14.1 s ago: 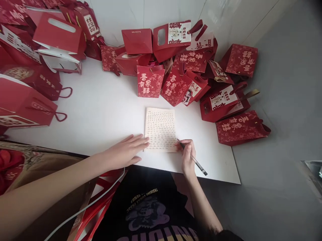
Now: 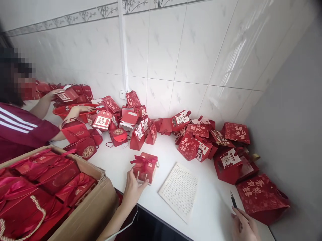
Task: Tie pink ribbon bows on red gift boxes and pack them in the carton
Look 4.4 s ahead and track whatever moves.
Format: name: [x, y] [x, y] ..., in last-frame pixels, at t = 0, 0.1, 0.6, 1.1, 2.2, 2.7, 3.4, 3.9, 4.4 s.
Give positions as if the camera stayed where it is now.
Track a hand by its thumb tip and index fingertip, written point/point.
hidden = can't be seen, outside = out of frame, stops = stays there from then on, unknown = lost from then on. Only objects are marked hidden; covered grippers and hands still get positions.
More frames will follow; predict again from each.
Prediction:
red gift box with pink bow and rope handle: [145, 167] [147, 169] [149, 176] [149, 176] [149, 176] [148, 187] [150, 187] stops
black and clear pen: [235, 204] [226, 201] [207, 176] [210, 178] [207, 183] [206, 191] stops
left hand: [147, 179]/[136, 167] [148, 184]/[140, 175] [144, 151]/[147, 154] [151, 154]/[152, 150] [153, 159]/[147, 164] [149, 170]/[150, 171] [150, 174]/[150, 175] [145, 180]/[142, 181] [153, 182]/[152, 180]
right hand: [233, 215]/[229, 208] [228, 212]/[224, 204] [207, 183]/[204, 178] [209, 185]/[207, 181] [208, 182]/[206, 180] [157, 177]/[160, 175] [167, 170]/[169, 173] [149, 195]/[148, 201] [144, 203]/[140, 211]

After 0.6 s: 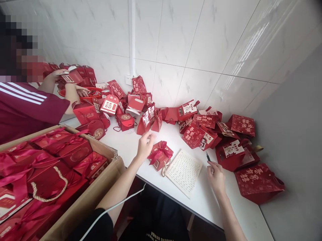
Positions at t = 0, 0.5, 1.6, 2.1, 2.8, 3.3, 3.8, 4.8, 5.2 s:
red gift box with pink bow and rope handle: [160, 156] [160, 156] [160, 156] [159, 165] [161, 165] [162, 164] [164, 166] stops
black and clear pen: [210, 161] [212, 164] [210, 167] [210, 172] stops
left hand: [153, 135]/[156, 138] [159, 139]/[159, 136] [160, 143]/[155, 147] [157, 153]/[158, 153] [159, 156]/[158, 156] [154, 161]/[151, 161] [161, 162]/[160, 161] [160, 164]/[159, 164] [160, 164]/[159, 165]
right hand: [209, 167]/[206, 163] [210, 169]/[208, 166] [210, 166]/[208, 165] [166, 158]/[167, 157] [174, 154]/[176, 156] [158, 173]/[157, 178] [155, 178]/[152, 184] [150, 180]/[148, 188] [146, 180]/[148, 188]

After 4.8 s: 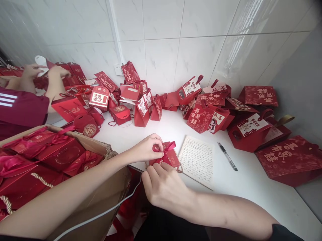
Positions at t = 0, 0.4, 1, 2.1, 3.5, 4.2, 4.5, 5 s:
red gift box with pink bow and rope handle: [165, 156] [166, 157] [161, 162] [165, 157] [163, 160] [164, 161] [165, 153] [165, 153]
left hand: [163, 155]/[162, 154] [163, 155]/[162, 156] [165, 154]/[164, 153] [164, 153]/[163, 153] [164, 150]/[164, 151] [157, 144]/[152, 149] [157, 143]/[153, 149] [159, 138]/[154, 147]
right hand: [151, 175]/[150, 185] [146, 176]/[150, 186] [180, 169]/[175, 170] [157, 166]/[156, 169] [163, 152]/[171, 151] [172, 146]/[177, 154] [175, 143]/[179, 150] [176, 143]/[179, 149]

